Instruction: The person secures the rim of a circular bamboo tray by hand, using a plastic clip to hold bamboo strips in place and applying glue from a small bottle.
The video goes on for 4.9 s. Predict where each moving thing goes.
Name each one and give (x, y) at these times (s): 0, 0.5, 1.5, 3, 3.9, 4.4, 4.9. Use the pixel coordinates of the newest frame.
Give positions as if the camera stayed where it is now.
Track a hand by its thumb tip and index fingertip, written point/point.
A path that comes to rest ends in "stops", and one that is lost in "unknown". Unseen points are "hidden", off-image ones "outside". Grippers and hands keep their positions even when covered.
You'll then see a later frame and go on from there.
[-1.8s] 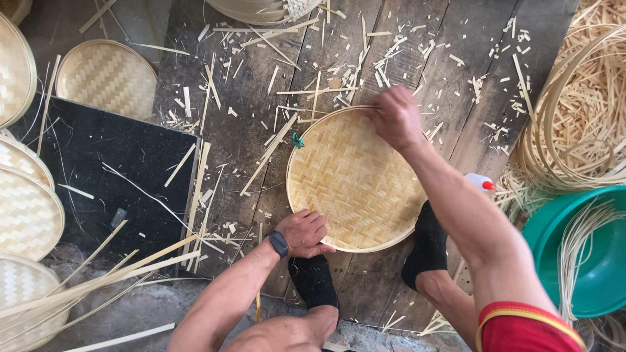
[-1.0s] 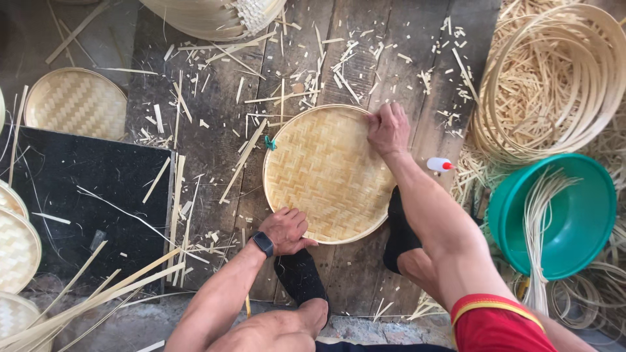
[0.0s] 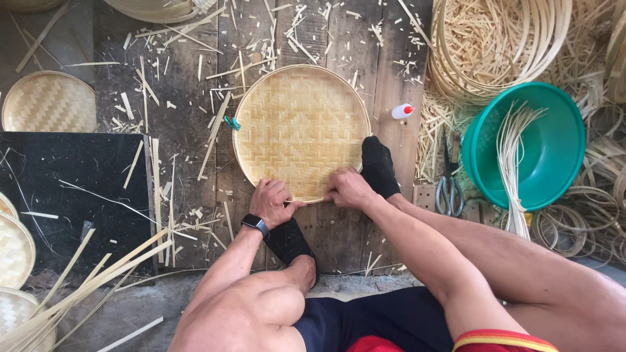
round woven bamboo tray: (302, 134) (298, 132) (296, 114) (291, 114) (293, 113) (281, 109) (286, 114)
left hand: (305, 205)/(287, 203) (295, 207)/(284, 201) (288, 193)/(278, 190) (282, 189)/(278, 189) (256, 175)/(256, 181) (253, 179)/(250, 182) (259, 180)/(257, 185)
right hand: (328, 197)/(330, 192) (333, 197)/(328, 195) (305, 190)/(300, 188) (293, 191)/(294, 189) (297, 192)/(307, 183) (300, 190)/(308, 178) (296, 191)/(307, 185)

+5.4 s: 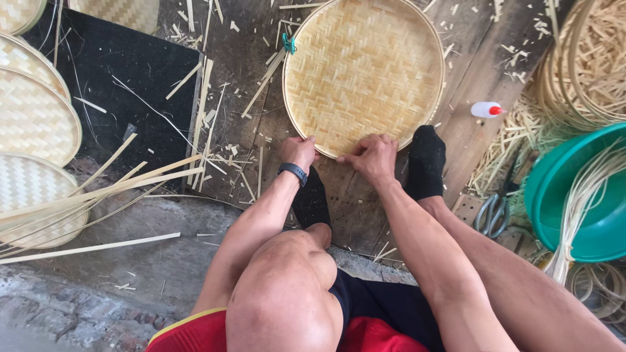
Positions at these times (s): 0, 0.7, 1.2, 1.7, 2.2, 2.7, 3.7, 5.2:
round woven bamboo tray: (364, 76) (351, 74) (348, 76) (349, 75) (347, 83) (339, 87) (341, 86) (349, 77)
left hand: (313, 137)/(313, 142) (301, 132)/(301, 134) (336, 156)/(326, 155) (323, 142)/(313, 144) (346, 162)/(333, 161) (355, 162)/(347, 164) (343, 159)/(332, 158) (362, 148)/(354, 137)
right hand: (340, 159)/(357, 155) (354, 160)/(366, 153) (351, 161)/(357, 157) (383, 148)/(387, 135) (381, 160)/(391, 148) (363, 122)/(376, 126) (378, 134)/(384, 123) (440, 95)/(439, 100)

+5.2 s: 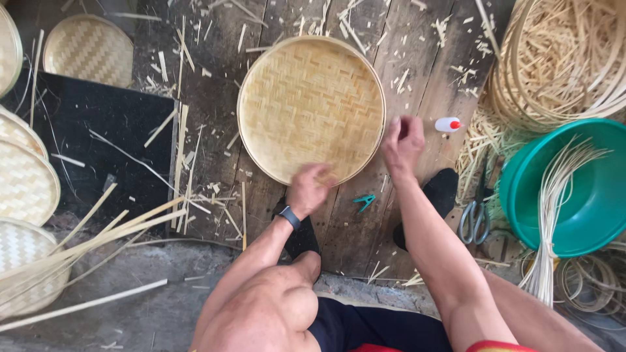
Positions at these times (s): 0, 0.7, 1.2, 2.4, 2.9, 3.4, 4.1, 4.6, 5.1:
round woven bamboo tray: (311, 112) (326, 117) (296, 144) (324, 136) (326, 125) (371, 129) (386, 182) (404, 149) hidden
left hand: (333, 176)/(324, 166) (260, 139)/(256, 135) (295, 182)/(260, 137) (187, 139)/(198, 120) (215, 126)/(213, 112) (289, 131)/(260, 88) (372, 178)/(372, 161) (280, 159)/(265, 132) (211, 183)/(203, 173)
right hand: (396, 120)/(396, 124) (392, 114)/(396, 113) (358, 156)/(358, 129) (435, 130)/(418, 118) (432, 143)/(434, 112) (471, 146)/(478, 123) (388, 183)/(385, 171) (505, 121)/(490, 126) outside

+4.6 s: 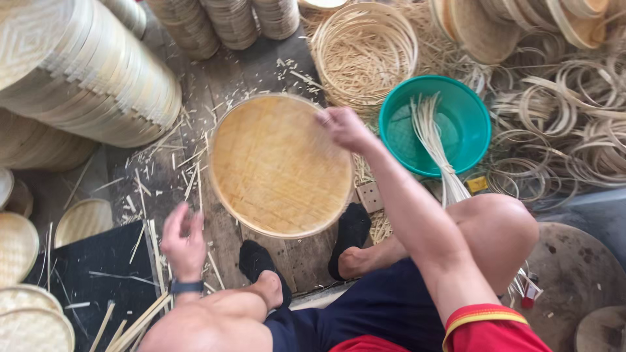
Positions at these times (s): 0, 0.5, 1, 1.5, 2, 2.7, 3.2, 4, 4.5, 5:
round woven bamboo tray: (24, 37) (24, 37) (24, 37) outside (125, 74) (238, 148) (248, 141) (252, 165) (262, 163) (265, 161)
thin bamboo rim hoop: hidden hidden hidden hidden hidden (359, 31) (234, 162) (254, 168) (263, 165) (265, 163)
left hand: (199, 214)/(184, 204) (183, 273)/(177, 271) (72, 113)/(45, 117) outside unknown
right hand: (316, 114)/(319, 122) outside (372, 139)/(373, 134) (369, 146)/(373, 142) (366, 132)/(368, 131) (351, 79)/(352, 77) (317, 141)/(299, 135) (280, 123)/(280, 121) (298, 180)/(296, 176) (305, 210)/(296, 197)

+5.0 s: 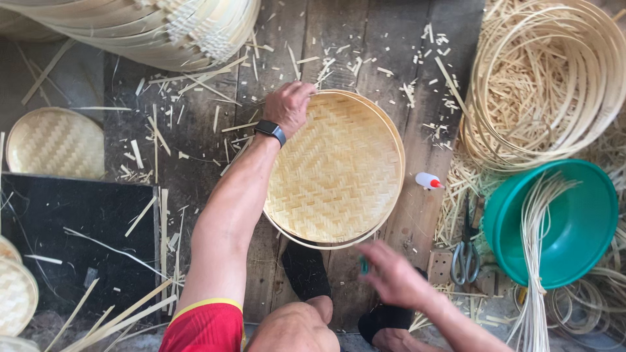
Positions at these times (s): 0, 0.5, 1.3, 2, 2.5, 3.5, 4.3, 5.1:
teal plastic clip: (364, 264) (324, 87) (227, 131) stops
round woven bamboo tray: (331, 166) (328, 169) (322, 153) (317, 149) (316, 146) (305, 143) (306, 146) (312, 171)
thin bamboo rim hoop: (330, 170) (327, 173) (322, 155) (317, 150) (314, 147) (305, 143) (306, 146) (312, 171)
left hand: (306, 96)/(311, 93) (299, 103)/(306, 103) (286, 236)/(280, 216) (289, 223)/(277, 217) (288, 225)/(272, 216) (283, 217)/(274, 214) (291, 222)/(281, 217) (279, 245)/(264, 229)
right hand: (365, 274)/(360, 249) (333, 95)/(333, 80) (343, 228)/(347, 223) (341, 227)/(341, 219) (337, 230)/(336, 212) (328, 218)/(328, 214) (331, 219)/(331, 219) (287, 126)/(289, 104)

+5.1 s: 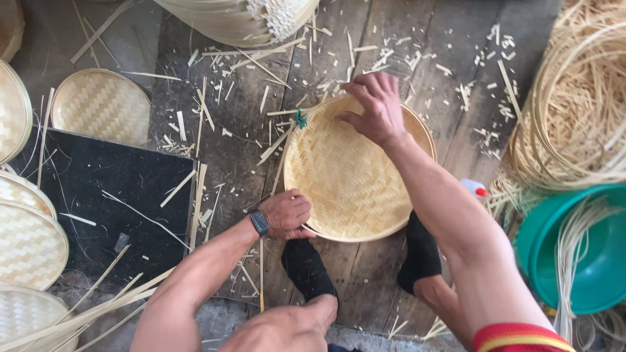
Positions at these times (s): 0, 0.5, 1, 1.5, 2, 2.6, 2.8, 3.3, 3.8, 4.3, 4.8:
teal plastic clip: (300, 119) (300, 119) (300, 119) (300, 119) (300, 119) (300, 119) (300, 119) (300, 119) (300, 119) (268, 142) (268, 132)
left hand: (313, 236)/(299, 218) (318, 234)/(304, 216) (321, 230)/(305, 212) (322, 230)/(308, 211) (330, 235)/(315, 218) (332, 237)/(317, 226) (332, 234)/(318, 226) (332, 233)/(315, 227) (313, 231)/(302, 215) stops
right hand: (342, 119)/(350, 96) (351, 106)/(365, 97) (397, 109)/(408, 111) (424, 138)/(436, 136) (428, 162)/(437, 165) (370, 233)/(373, 224) (365, 238)/(366, 232) (365, 241)/(375, 226) (358, 239)/(364, 236) (289, 146)/(277, 126) (287, 133)/(282, 118)

